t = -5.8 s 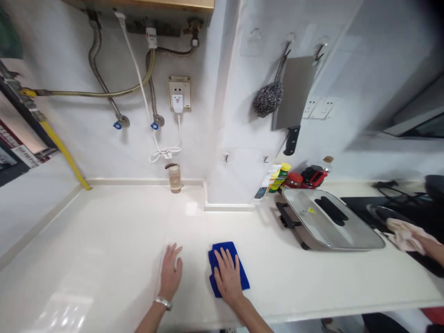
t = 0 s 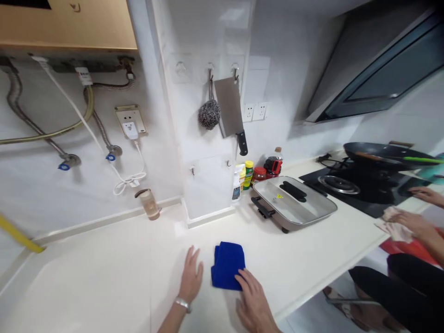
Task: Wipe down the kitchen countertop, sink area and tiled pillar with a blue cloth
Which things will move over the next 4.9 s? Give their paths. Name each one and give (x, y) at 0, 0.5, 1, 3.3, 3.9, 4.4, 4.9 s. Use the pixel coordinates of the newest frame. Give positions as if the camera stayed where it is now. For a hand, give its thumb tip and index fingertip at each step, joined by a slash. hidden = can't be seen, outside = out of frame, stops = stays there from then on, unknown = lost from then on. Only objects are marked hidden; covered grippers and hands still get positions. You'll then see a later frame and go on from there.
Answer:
blue cloth: (228, 265) (227, 262) (240, 238) (246, 243) (254, 256) (247, 231) (199, 254)
left hand: (200, 266)/(199, 252) (176, 280)/(180, 269) (176, 280)/(180, 269) unknown
right hand: (245, 299)/(236, 278) (228, 278)/(218, 267) (256, 243)/(252, 241) (238, 248)/(236, 233) (247, 263)/(240, 245) (238, 233)/(240, 222) (187, 266)/(189, 246)

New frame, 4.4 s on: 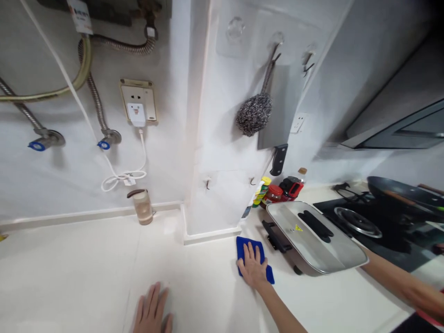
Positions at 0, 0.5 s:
blue cloth: (253, 260) (192, 280)
right hand: (242, 260)/(245, 246) (176, 293)/(182, 266)

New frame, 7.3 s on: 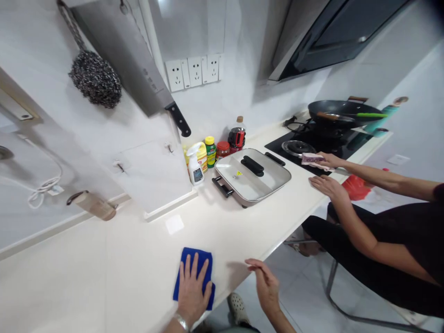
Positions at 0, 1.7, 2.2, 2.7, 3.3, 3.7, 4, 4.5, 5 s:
blue cloth: (194, 277) hidden (192, 248) (198, 263) (139, 274) (107, 275) (90, 274) (48, 269) outside

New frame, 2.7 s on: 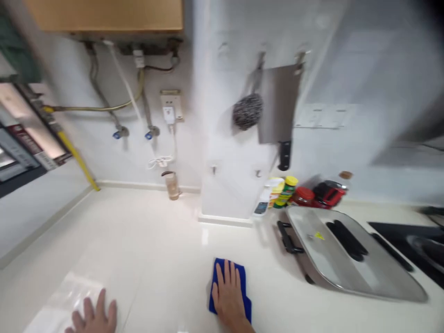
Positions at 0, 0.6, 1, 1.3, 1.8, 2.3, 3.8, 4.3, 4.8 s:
blue cloth: (230, 289) (178, 254) (158, 235) (150, 226) (131, 204) (75, 234) outside outside outside
left hand: (110, 303)/(102, 293) (110, 316)/(102, 300) outside/(64, 324) outside unknown
right hand: (216, 285)/(217, 265) (167, 255)/(171, 240) (149, 235)/(155, 224) (139, 225)/(146, 215) (122, 205)/(129, 199) (60, 238)/(69, 226) outside outside outside

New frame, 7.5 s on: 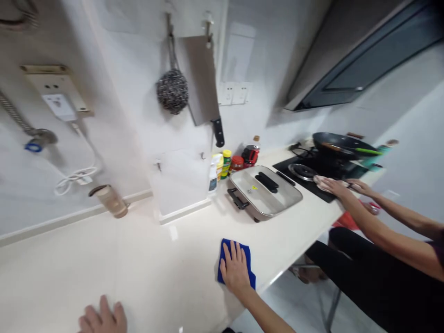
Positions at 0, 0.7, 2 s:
blue cloth: (236, 265) (161, 267) (145, 279)
left hand: (116, 307)/(103, 298) outside outside
right hand: (221, 261)/(224, 244) (145, 274)/(145, 255) (130, 289)/(130, 271)

